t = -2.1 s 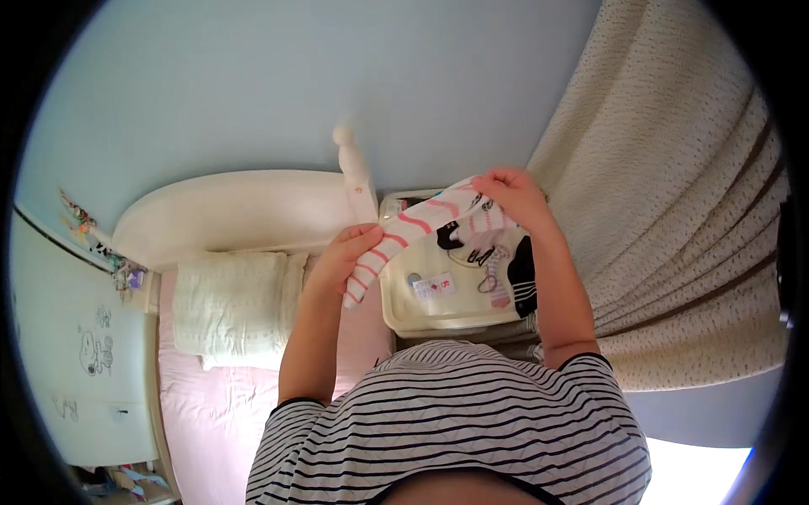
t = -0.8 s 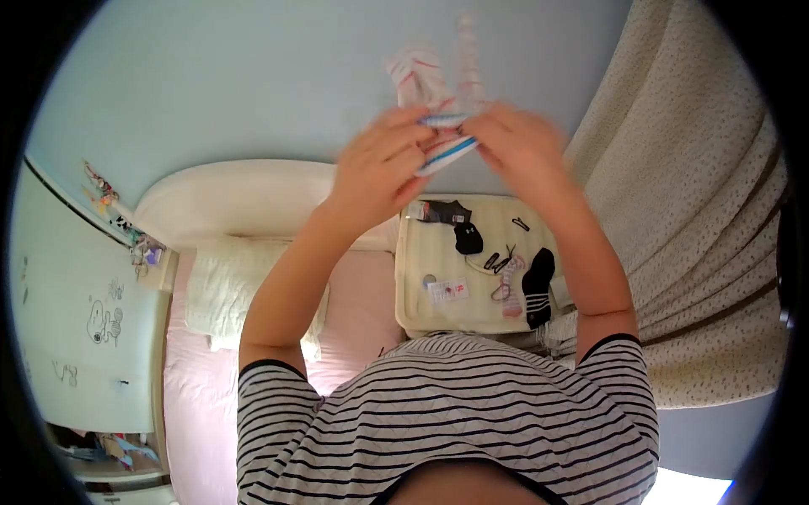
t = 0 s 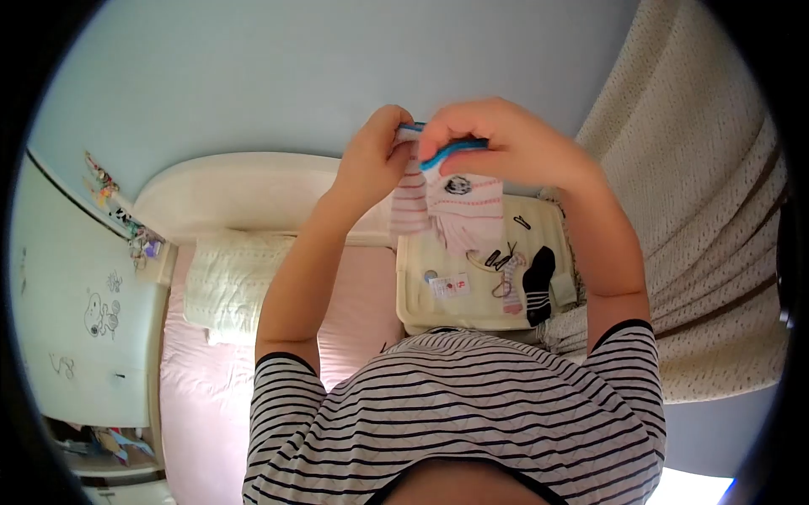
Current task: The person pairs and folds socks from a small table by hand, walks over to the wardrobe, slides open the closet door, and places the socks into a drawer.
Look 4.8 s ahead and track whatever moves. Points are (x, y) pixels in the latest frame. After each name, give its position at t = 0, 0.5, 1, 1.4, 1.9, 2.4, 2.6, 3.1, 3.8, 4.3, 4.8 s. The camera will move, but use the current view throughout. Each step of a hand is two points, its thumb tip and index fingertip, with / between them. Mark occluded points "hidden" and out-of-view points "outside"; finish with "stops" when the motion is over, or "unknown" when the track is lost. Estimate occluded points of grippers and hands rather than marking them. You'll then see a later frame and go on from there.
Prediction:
white socks with pink stripes: (450, 199) (442, 175) (451, 154) (442, 160) (432, 191) (437, 218) (441, 218) (459, 192) (439, 231) (430, 192) (427, 202)
left hand: (407, 145)/(412, 128) (425, 149)/(433, 129) (396, 185)/(427, 182) (422, 207)/(420, 182) (429, 213)/(420, 210) (427, 216)/(416, 212) (431, 225)/(427, 221) (396, 247)/(394, 246) (433, 199)/(429, 172) (373, 156)/(381, 152) (351, 130)/(368, 124)
right hand: (447, 164)/(431, 151) (437, 113)/(434, 102) (470, 83)/(470, 71) (486, 108)/(492, 101) (440, 203)/(444, 198) (444, 216)/(444, 220) (447, 220)/(447, 221) (508, 170)/(511, 166) (444, 184)/(434, 169) (482, 151)/(474, 139) (471, 183)/(465, 167)

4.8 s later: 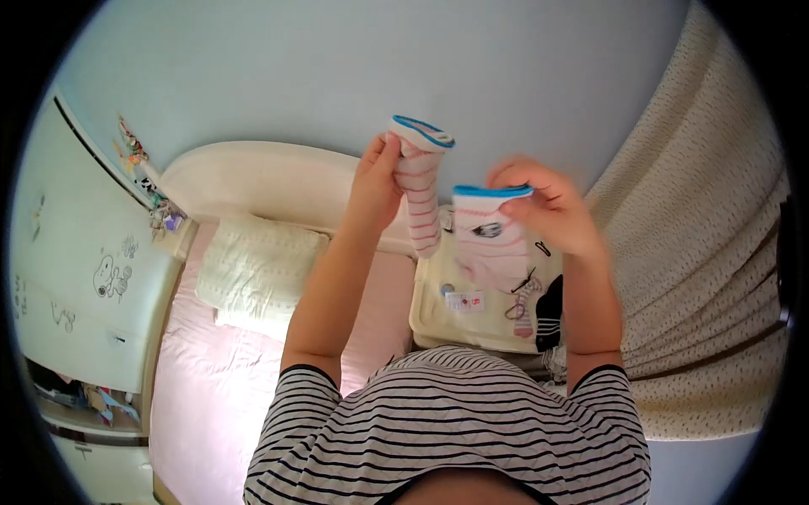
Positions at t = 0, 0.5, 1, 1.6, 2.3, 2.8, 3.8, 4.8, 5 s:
white socks with pink stripes: (458, 215) (473, 213) (449, 257) (431, 244) (456, 260) (441, 259) (441, 254) (429, 313) (426, 315)
left hand: (393, 136)/(409, 133) (468, 244)/(477, 235) (442, 233)/(457, 234) (418, 213)/(424, 205) (451, 229)/(463, 227) (440, 230)/(445, 216) (435, 263)/(424, 242) (422, 300)/(427, 286) (415, 308)/(419, 302)
right hand: (502, 202)/(499, 186) (483, 166)/(483, 151) (471, 270)/(455, 241) (473, 252)/(457, 233) (459, 228)/(453, 210) (461, 239)/(455, 217) (453, 271)/(457, 269) (436, 306)/(430, 306) (449, 291)/(443, 292)

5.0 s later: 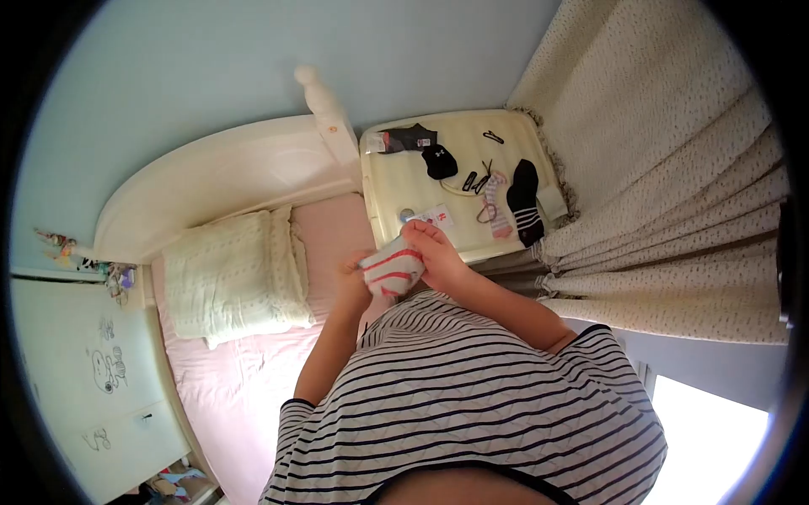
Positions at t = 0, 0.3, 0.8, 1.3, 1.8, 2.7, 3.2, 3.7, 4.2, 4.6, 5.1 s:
white socks with pink stripes: (392, 269) (386, 253) (402, 253) (406, 189) stops
pale green socks: (552, 202) (552, 202) (552, 202) (552, 202) (549, 191) (436, 173) (413, 140) (361, 137) (395, 164) (418, 131) (386, 176)
left hand: (378, 263)/(380, 255) (383, 262)/(390, 254) (403, 256)/(401, 244) (400, 194)/(397, 192) (399, 201)/(384, 190) (423, 193)/(391, 153) (395, 163)/(415, 155) (331, 127)/(362, 112) (379, 157)/(381, 131) (362, 171)/(342, 143) (365, 176)/(375, 154)
right hand: (407, 232)/(402, 236) (402, 240)/(394, 235) (412, 241)/(421, 238) (494, 239)/(496, 235) (553, 194)/(561, 183) (444, 158)/(421, 116) (428, 116)/(409, 86) (405, 166)/(389, 126) (404, 151)/(403, 140) (424, 108)/(422, 117) (417, 152)/(407, 136)

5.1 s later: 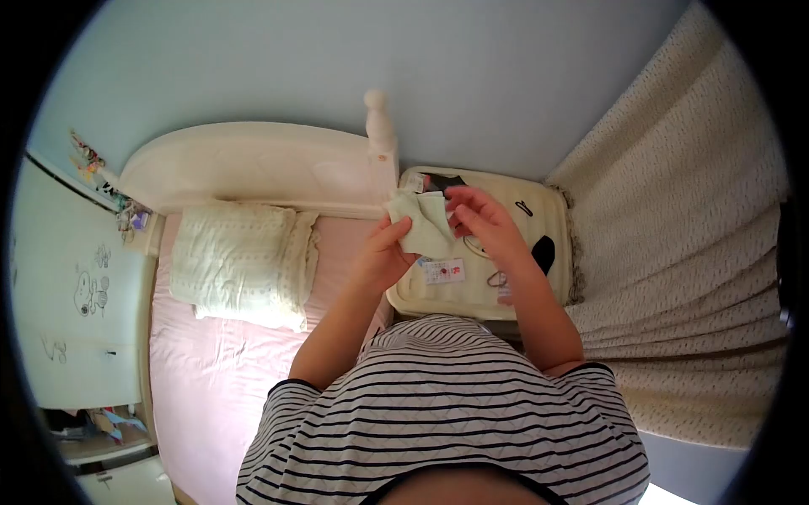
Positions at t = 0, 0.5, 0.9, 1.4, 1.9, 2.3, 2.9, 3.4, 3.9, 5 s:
white socks with pink stripes: (436, 236) (436, 236) (436, 236) (436, 236) (436, 236) (438, 235) (440, 232) (443, 230) (433, 225) (386, 225)
pale green socks: (423, 223) (435, 255) (436, 247) (429, 265) (448, 257) (460, 248) (443, 232) (447, 240) (422, 218) (377, 227)
folded black socks with white logo: (469, 218) (469, 218) (469, 218) (469, 218) (469, 218) (469, 218) (469, 218) (463, 218) (451, 219) (406, 222)
left hand: (405, 218)/(419, 201) (415, 249)/(416, 231) (429, 263)/(424, 239) (404, 271)/(417, 258) (434, 275)/(437, 260) (448, 254)/(448, 240) (437, 235)/(431, 234) (445, 247)/(433, 231) (421, 228)/(430, 223) (386, 223)/(400, 217)
right hand: (457, 211)/(451, 193) (432, 256)/(435, 252) (438, 254)/(436, 255) (444, 254)/(439, 253) (441, 270)/(441, 254) (484, 237)/(485, 208) (578, 249)/(579, 236) (464, 219)/(479, 208) (450, 218)/(453, 219) (457, 211)/(461, 188)

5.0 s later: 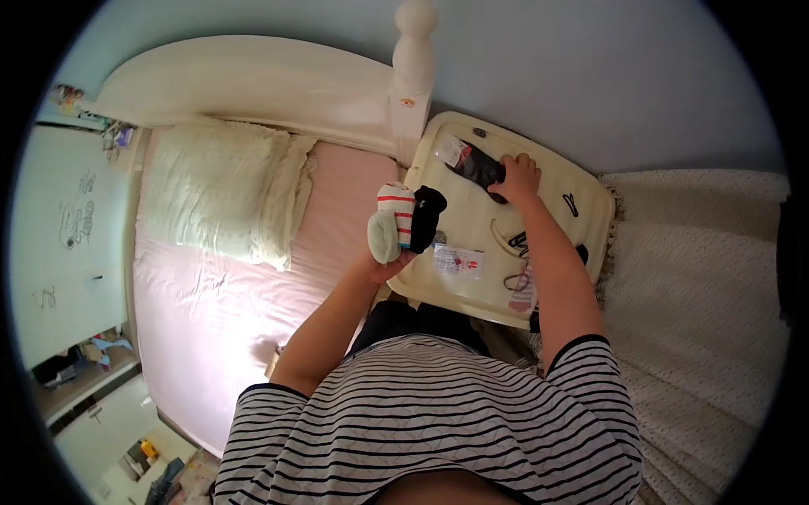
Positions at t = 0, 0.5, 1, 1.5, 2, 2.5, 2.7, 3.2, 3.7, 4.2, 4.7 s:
white socks with pink stripes: (397, 212) (392, 288) (334, 435) outside outside outside outside outside outside outside outside
pale green socks: (383, 236) (383, 319) (344, 451) outside outside outside outside outside outside outside outside
folded black socks with white logo: (426, 217) (424, 284) (346, 420) outside outside outside outside outside outside outside outside
dark gray socks in plastic package: (471, 163) (465, 206) (379, 422) outside outside outside outside outside outside outside outside
left hand: (398, 212)/(420, 204) (387, 295)/(407, 278) (332, 444)/(335, 431) outside outside outside outside outside outside outside outside
right hand: (493, 190)/(506, 161) (485, 222)/(487, 211) (386, 415)/(355, 397) outside outside outside outside outside outside outside outside

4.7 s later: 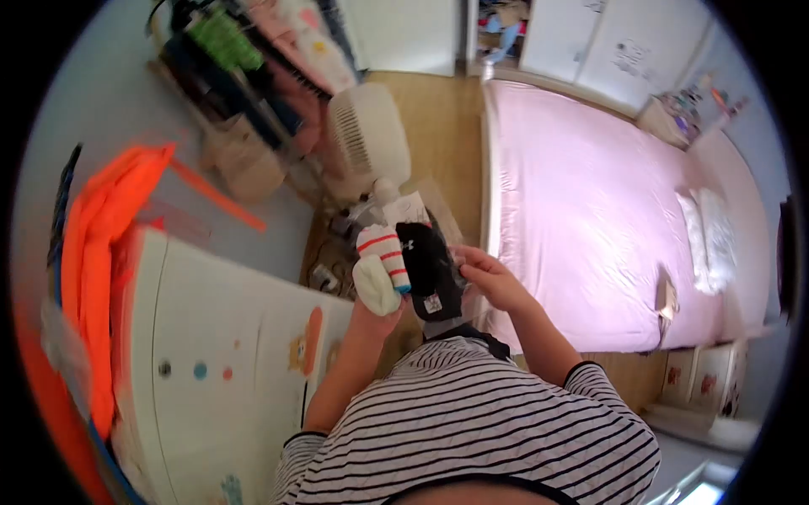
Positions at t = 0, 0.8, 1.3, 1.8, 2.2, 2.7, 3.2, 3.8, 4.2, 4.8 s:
white socks with pink stripes: (384, 255) (389, 287) (404, 249) (397, 169) (432, 63) (456, 12) (449, 7) (480, 20) (516, 28) (542, 22)
pale green socks: (375, 285) (381, 307) (395, 267) (388, 185) (420, 72) (443, 17) (436, 13) (467, 23) (505, 29) (535, 23)
folded black socks with white logo: (421, 256) (420, 290) (431, 250) (419, 174) (449, 71) (468, 20) (462, 13) (495, 31) (528, 38) (553, 29)
dark gray socks in plastic package: (437, 278) (434, 313) (448, 268) (428, 189) (457, 83) (471, 28) (465, 20) (502, 41) (536, 46) (558, 28)
white sliding wardrobe door: (564, 32) (564, 32) (564, 32) (564, 32) (564, 32) (564, 32) outside outside outside (600, 13)
left hand: (371, 282)/(386, 273) (376, 303)/(389, 294) (393, 255)/(406, 248) (386, 172)/(398, 172) (421, 64)/(432, 64) (448, 18)/(458, 20) (444, 19)/(447, 18) (474, 37)/(482, 34) (516, 37)/(520, 36) (543, 24)/(545, 23)
right hand: (465, 273)/(451, 255) outside (502, 415)/(533, 439) (511, 196)/(528, 183) (524, 106)/(534, 100) (526, 8)/(539, 3) outside outside outside/(588, 0) (582, 17)/(588, 9)

